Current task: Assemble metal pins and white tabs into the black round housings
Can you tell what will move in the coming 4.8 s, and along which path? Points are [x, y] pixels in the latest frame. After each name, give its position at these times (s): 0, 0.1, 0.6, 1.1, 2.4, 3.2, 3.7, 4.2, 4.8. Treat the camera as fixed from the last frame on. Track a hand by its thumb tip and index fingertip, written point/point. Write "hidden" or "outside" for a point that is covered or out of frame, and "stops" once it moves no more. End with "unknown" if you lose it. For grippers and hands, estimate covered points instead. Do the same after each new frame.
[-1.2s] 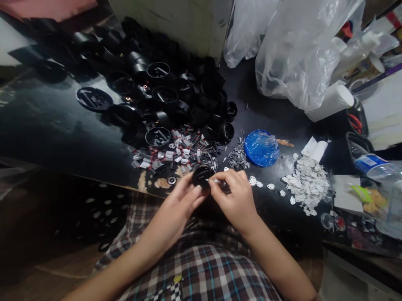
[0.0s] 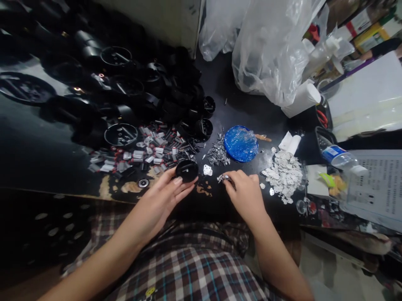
black round housing: [187, 171] [185, 176] [183, 179] [176, 176] [172, 186] [168, 174] [168, 175] hidden hidden
small metal hand tool: [225, 178] [230, 179] [213, 190] [201, 196] [188, 203] [178, 198] [181, 197] [180, 195] [173, 188]
white perforated tab: hidden [220, 180] [198, 185] [190, 185] [176, 191] [170, 176] [170, 178] hidden hidden
left hand: [183, 174]/[187, 166] [181, 180]/[187, 170] [178, 185]/[185, 176] [172, 181]/[174, 178] [170, 191]/[166, 187] [169, 177]/[164, 173] [174, 179]/[166, 175] [29, 218]/[6, 193] [138, 192]/[134, 181]
right hand: [226, 180]/[224, 177] [226, 178]/[226, 179] [203, 186]/[204, 191] [194, 190]/[188, 189] [175, 200]/[173, 204] [180, 192]/[171, 176] [183, 195]/[172, 178] [168, 196]/[155, 188] [151, 193]/[156, 181]

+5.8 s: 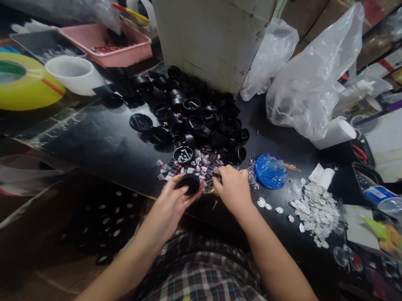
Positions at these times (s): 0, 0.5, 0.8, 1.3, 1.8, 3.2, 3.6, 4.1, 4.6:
black round housing: [188, 184] [196, 188] [204, 193] [203, 177] [201, 180] [221, 189] [220, 189] [231, 194] [229, 196]
small metal hand tool: [217, 176] [217, 191] [225, 200] [229, 178] [231, 190] [283, 184] [282, 183] [276, 189] [266, 198]
small red-banded pin: hidden hidden hidden hidden [219, 184] [277, 180] [275, 179] [255, 191] [243, 193]
left hand: [190, 184]/[188, 177] [194, 187]/[194, 179] [203, 191]/[204, 184] [204, 177]/[204, 171] [202, 180]/[205, 176] [220, 189]/[218, 182] [220, 189]/[217, 181] [231, 192]/[233, 187] [228, 194]/[232, 190]
right hand: [215, 176]/[216, 173] [212, 188]/[210, 186] [220, 194]/[214, 189] [228, 178]/[229, 181] [224, 188]/[220, 185] [279, 181]/[280, 183] [277, 180]/[278, 182] [262, 190]/[261, 194] [250, 193]/[251, 196]

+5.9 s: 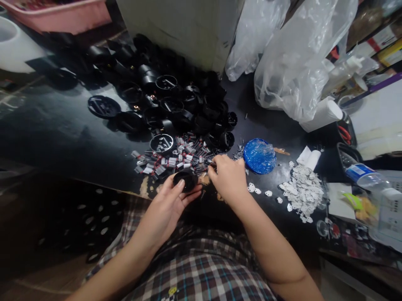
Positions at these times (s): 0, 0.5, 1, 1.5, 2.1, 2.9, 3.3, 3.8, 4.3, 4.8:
black round housing: [185, 181] [193, 175] [196, 182] [199, 189] [200, 195] [190, 190] [192, 192] [193, 193] [192, 196] [194, 184]
small metal hand tool: [212, 166] [223, 183] [226, 187] [229, 193] [231, 198] [214, 195] [219, 198] [218, 199] [215, 204] [218, 175]
left hand: [185, 179]/[186, 176] [194, 174]/[198, 170] [197, 180]/[199, 175] [197, 186]/[201, 178] [201, 190]/[207, 183] [191, 185]/[194, 181] [193, 187]/[197, 181] [194, 188]/[199, 182] [191, 199]/[196, 189] [196, 184]/[199, 178]
right hand: [212, 165]/[214, 166] [211, 180]/[211, 178] [214, 182]/[214, 181] [212, 188]/[211, 187] [211, 196]/[212, 195] [214, 201]/[206, 190] [215, 203]/[208, 196] [211, 203]/[207, 195] [214, 206]/[207, 211] [221, 175]/[221, 177]

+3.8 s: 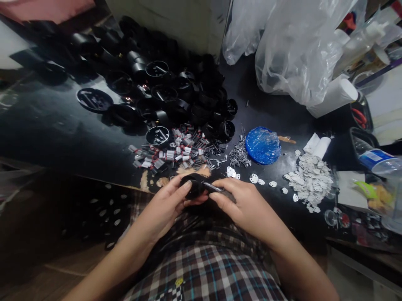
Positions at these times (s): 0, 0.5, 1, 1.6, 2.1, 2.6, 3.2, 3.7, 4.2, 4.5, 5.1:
black round housing: [193, 186] [191, 188] [194, 176] [196, 175] [207, 177] [212, 184] [213, 181] [204, 173] [207, 175] [210, 178] [205, 185]
small metal hand tool: [218, 191] [215, 196] [218, 167] [226, 182] [223, 188] [227, 192] [258, 187] [230, 194] [229, 201] [227, 196] [220, 203]
white perforated tab: hidden hidden hidden hidden hidden hidden [246, 179] [216, 185] [215, 187] [214, 182] [208, 188]
left hand: [193, 180]/[199, 174] [190, 191]/[195, 181] [195, 176]/[199, 170] [196, 174]/[200, 168] [208, 186]/[207, 177] [210, 187]/[211, 179] [209, 185]/[215, 175] [198, 178]/[205, 176] [204, 181]/[205, 174] [208, 186]/[207, 177] [206, 186]/[201, 182]
right hand: [211, 195]/[207, 187] [213, 198]/[206, 203] [221, 167]/[222, 168] [213, 179]/[214, 180] [214, 180]/[212, 185] [225, 184]/[221, 185] [247, 180]/[244, 182] [220, 189]/[216, 186] [218, 192]/[215, 191] [217, 189]/[214, 189] [206, 196]/[204, 197]

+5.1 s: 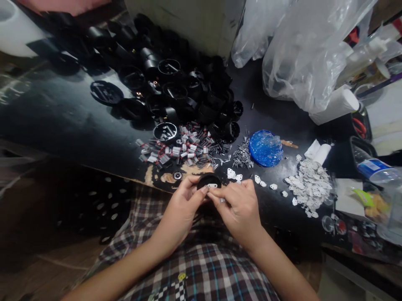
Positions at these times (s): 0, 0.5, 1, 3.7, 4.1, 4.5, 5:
black round housing: hidden hidden [187, 171] hidden hidden [203, 180] [184, 166]
small metal hand tool: [224, 201] [208, 187] [210, 178] hidden [204, 155] [231, 184] [212, 163]
left hand: [211, 184]/[205, 180] [114, 181]/[109, 161] [187, 176]/[182, 150] unknown
right hand: [210, 193]/[208, 195] [205, 191]/[190, 183] [200, 181]/[200, 174] unknown

